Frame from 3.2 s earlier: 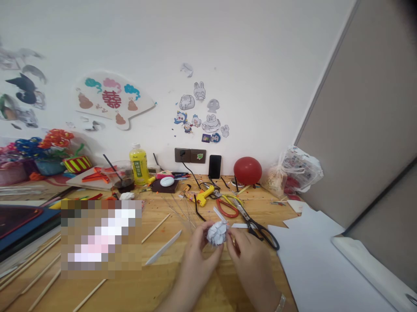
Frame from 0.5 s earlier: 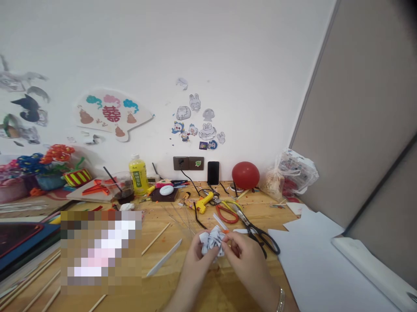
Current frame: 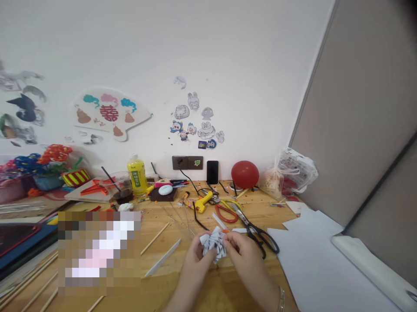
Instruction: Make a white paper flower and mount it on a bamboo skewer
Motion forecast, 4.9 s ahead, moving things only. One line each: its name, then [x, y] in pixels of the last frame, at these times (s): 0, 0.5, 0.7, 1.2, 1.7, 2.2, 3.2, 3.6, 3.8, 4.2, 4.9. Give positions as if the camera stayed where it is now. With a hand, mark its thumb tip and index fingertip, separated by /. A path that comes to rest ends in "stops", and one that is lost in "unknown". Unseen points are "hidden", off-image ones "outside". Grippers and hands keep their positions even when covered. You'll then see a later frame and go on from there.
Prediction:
white paper flower: [213, 243] [211, 240] [210, 238] [211, 241] [212, 240] [212, 241] [213, 249] [210, 247] [211, 247] [209, 246] [154, 217]
left hand: [218, 247]/[213, 235] [218, 241]/[211, 233] [217, 240]/[208, 233] [217, 244]/[209, 236] [217, 240]/[209, 235] [220, 243]/[211, 236] [223, 259]/[217, 234] [222, 260]/[214, 237] [223, 264]/[213, 232] [219, 256]/[216, 240] [168, 217]/[160, 208]
right hand: [225, 241]/[220, 246] [224, 238]/[224, 241] [223, 242]/[221, 244] [225, 244]/[221, 249] [224, 238]/[224, 245] [223, 242]/[222, 246] [218, 244]/[222, 249] [225, 232]/[225, 237] [222, 234]/[223, 241] [222, 235]/[222, 241] [232, 225]/[229, 227]

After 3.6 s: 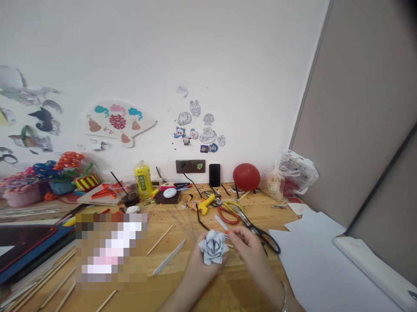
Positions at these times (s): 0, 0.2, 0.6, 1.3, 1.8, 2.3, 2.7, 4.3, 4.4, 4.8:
white paper flower: [213, 247] [214, 247] [212, 246] [160, 218] [155, 220] [180, 227] [183, 226] [199, 238] [198, 237] [196, 234]
thin curling stick: [235, 231] [231, 234] [231, 234] [237, 226] [234, 227] [244, 222] hidden hidden hidden hidden
left hand: [225, 259]/[217, 237] [226, 263]/[216, 233] [222, 255]/[218, 240] [173, 219]/[165, 210] [168, 220]/[158, 213] [192, 229]/[186, 222] [196, 229]/[190, 223] [206, 251]/[199, 224] unknown
right hand: [227, 232]/[227, 237] [224, 234]/[225, 240] [224, 235]/[224, 241] [234, 225]/[230, 227] [232, 225]/[227, 228] [249, 223]/[240, 222] [241, 240]/[232, 227] [225, 236]/[225, 232] [226, 235]/[225, 233] [229, 236]/[221, 237]

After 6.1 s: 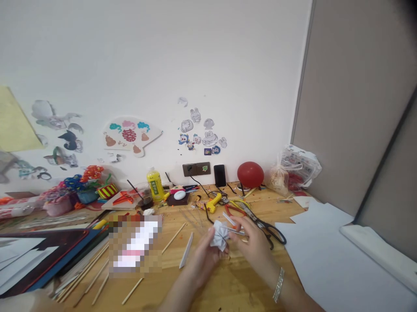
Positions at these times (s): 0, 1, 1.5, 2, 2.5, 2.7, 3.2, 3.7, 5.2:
white paper flower: [220, 236] [221, 225] [222, 227] [222, 229] [222, 227] [222, 229] [224, 234] [229, 234] [223, 235]
thin curling stick: [236, 231] [237, 231] [235, 234] [232, 241] hidden hidden hidden hidden [238, 235]
left hand: [215, 227]/[223, 228] [220, 231]/[219, 220] [221, 229]/[218, 221] [224, 232]/[219, 222] [220, 228]/[217, 223] [221, 229]/[218, 224] [223, 233]/[225, 223] [223, 234]/[226, 225] [219, 228]/[225, 229]
right hand: [231, 232]/[229, 219] [231, 232]/[231, 221] [231, 235]/[228, 232] [229, 240]/[229, 242] [230, 238]/[226, 237] [230, 237]/[227, 240] [232, 233]/[231, 231] [236, 223]/[235, 228] [230, 236]/[232, 240]

